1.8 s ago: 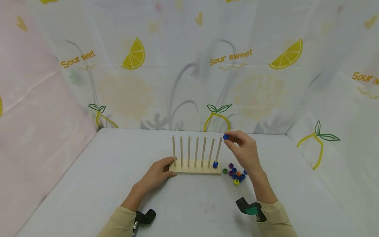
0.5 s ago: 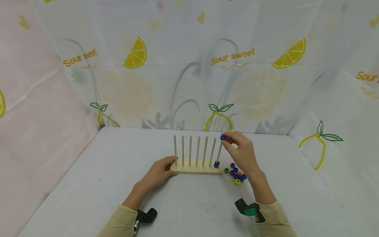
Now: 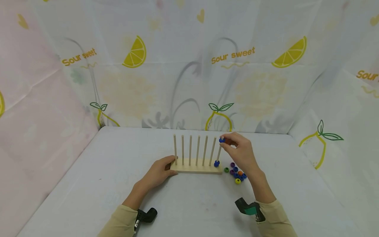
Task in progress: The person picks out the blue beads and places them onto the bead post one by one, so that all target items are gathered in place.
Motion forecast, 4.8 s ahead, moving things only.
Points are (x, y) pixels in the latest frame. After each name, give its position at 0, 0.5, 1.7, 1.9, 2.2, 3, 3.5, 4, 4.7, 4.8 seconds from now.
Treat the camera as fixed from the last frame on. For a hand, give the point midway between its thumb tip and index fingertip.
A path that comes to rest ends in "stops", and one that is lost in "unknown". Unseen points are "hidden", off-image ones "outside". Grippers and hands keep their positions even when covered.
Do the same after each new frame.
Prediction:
blue bead: (221, 140) (221, 143) (219, 151) (219, 153) (218, 155) (217, 159) stops
right hand: (218, 141) (217, 144) (215, 154) (215, 155) (215, 158) (214, 161) (214, 162) (215, 162) stops

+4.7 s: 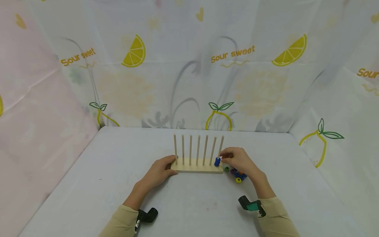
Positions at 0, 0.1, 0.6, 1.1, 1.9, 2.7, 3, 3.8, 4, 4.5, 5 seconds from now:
blue bead: (236, 169) (236, 169) (236, 169) (236, 169) (234, 166) (234, 164) (234, 164) (232, 158) (232, 155) (231, 151) (230, 146)
right hand: (217, 159) (218, 160) (225, 161) (231, 165) (231, 167) (230, 166) (230, 166) (229, 159) (228, 157) (228, 152) (227, 148)

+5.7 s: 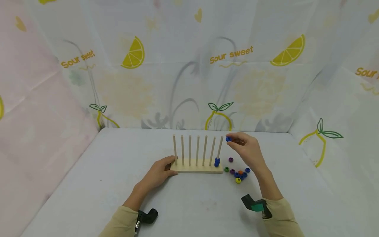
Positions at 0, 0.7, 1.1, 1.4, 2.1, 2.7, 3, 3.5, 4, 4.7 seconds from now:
blue bead: (228, 139) (226, 136) (224, 135) (223, 136) (221, 137) (221, 142) (220, 144) (220, 147) (219, 151) (218, 156)
right hand: (224, 140) (222, 137) (220, 136) (219, 136) (217, 139) (217, 144) (216, 146) (216, 149) (215, 154) (214, 158)

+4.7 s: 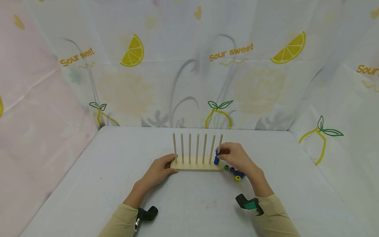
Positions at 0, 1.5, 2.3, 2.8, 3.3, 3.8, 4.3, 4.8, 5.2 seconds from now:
right hand: (214, 157) (222, 159) (231, 163) (240, 165) (244, 168) (245, 168) (248, 167) stops

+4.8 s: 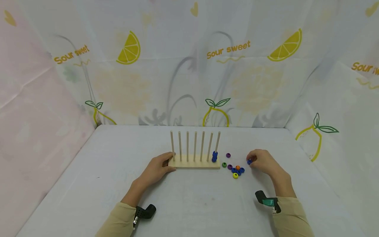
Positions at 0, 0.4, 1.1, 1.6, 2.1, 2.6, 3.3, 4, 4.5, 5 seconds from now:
blue bead: (249, 161) (248, 161) (243, 155) (236, 152) (232, 149) (228, 145) (228, 140) (226, 135) (224, 133) (222, 132)
right hand: (246, 164) (245, 163) (239, 157) (233, 153) (228, 150) (224, 147) (224, 141) (221, 136) (220, 134) (217, 133)

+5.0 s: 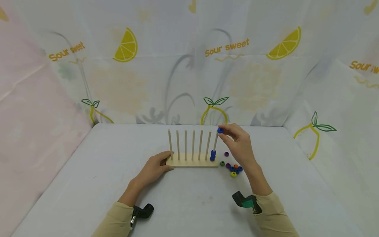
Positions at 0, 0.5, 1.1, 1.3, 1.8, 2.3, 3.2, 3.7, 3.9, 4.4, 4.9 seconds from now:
blue bead: (220, 130) (218, 131) (217, 132) (217, 133) (216, 135) (216, 138) (215, 142) (214, 146) (214, 148) stops
right hand: (216, 132) (213, 131) (213, 133) (212, 134) (212, 136) (212, 138) (211, 144) (210, 148) (210, 149) stops

